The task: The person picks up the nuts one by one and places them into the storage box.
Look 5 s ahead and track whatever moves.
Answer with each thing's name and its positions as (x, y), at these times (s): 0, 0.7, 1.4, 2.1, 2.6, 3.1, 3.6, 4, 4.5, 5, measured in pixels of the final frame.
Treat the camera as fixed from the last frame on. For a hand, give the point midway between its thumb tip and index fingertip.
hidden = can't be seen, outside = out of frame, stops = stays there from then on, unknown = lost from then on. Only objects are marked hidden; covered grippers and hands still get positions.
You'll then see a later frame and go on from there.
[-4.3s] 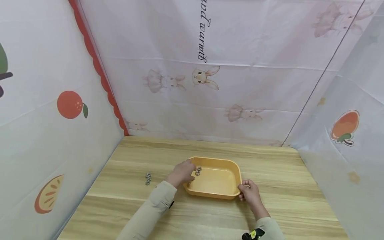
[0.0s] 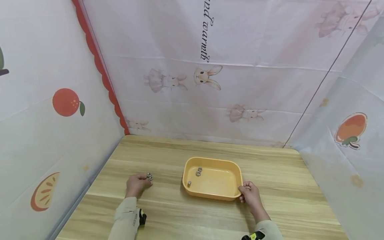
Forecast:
silver hex nut: (151, 183) (153, 182) (155, 182) (170, 180) (180, 179) (187, 174) (195, 174) (198, 175) hidden hidden
left hand: (147, 181) (146, 181) (153, 183) (169, 182) (179, 180) (185, 174) (192, 174) (194, 175) (197, 176) (199, 177)

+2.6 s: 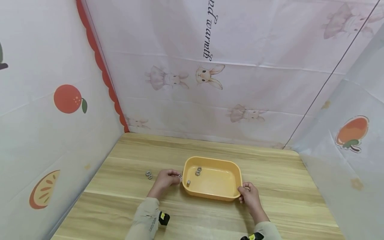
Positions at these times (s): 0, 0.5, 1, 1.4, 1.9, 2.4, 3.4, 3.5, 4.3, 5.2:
silver hex nut: (180, 177) (186, 172) (194, 173) (198, 173) hidden hidden hidden hidden hidden hidden
left hand: (178, 178) (184, 172) (191, 172) (194, 173) (197, 175) (199, 175) (198, 173) (199, 175) (198, 182) (183, 180)

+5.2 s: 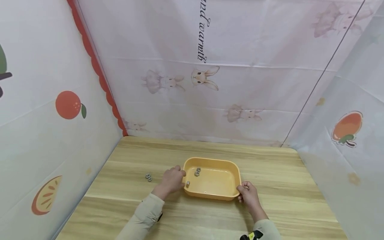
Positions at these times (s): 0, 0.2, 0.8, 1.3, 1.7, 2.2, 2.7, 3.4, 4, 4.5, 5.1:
left hand: (182, 179) (178, 178) (168, 178) (159, 178) (159, 177) (154, 175) (151, 176) (146, 177) (146, 177) stops

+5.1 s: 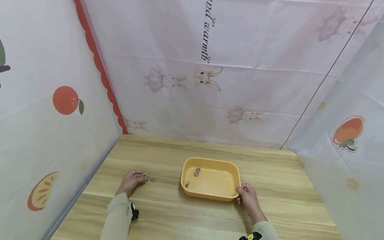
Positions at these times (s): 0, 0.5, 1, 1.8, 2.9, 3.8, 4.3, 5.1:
silver hex nut: (145, 175) (146, 176) (150, 180) (162, 178) (179, 169) (196, 160) (203, 164) (206, 168)
left hand: (143, 176) (145, 178) (149, 180) (161, 179) (177, 170) (194, 162) (200, 165) (203, 170)

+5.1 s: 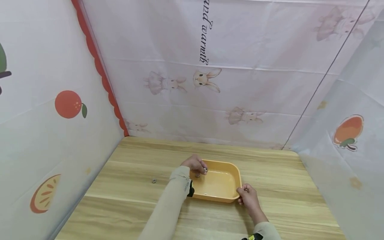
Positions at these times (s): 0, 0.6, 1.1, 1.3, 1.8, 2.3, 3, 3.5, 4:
silver hex nut: (206, 169) (217, 176) stops
left hand: (203, 172) (205, 172) (203, 171) (200, 171) (199, 172) (191, 172) (172, 172) (162, 173) (156, 179)

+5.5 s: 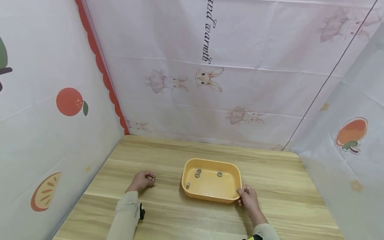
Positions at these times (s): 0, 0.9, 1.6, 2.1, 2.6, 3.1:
silver hex nut: (154, 179) (153, 177) (159, 180) (163, 181) (166, 180) (172, 175)
left hand: (153, 181) (152, 178) (159, 182) (162, 183) (166, 181) (171, 176)

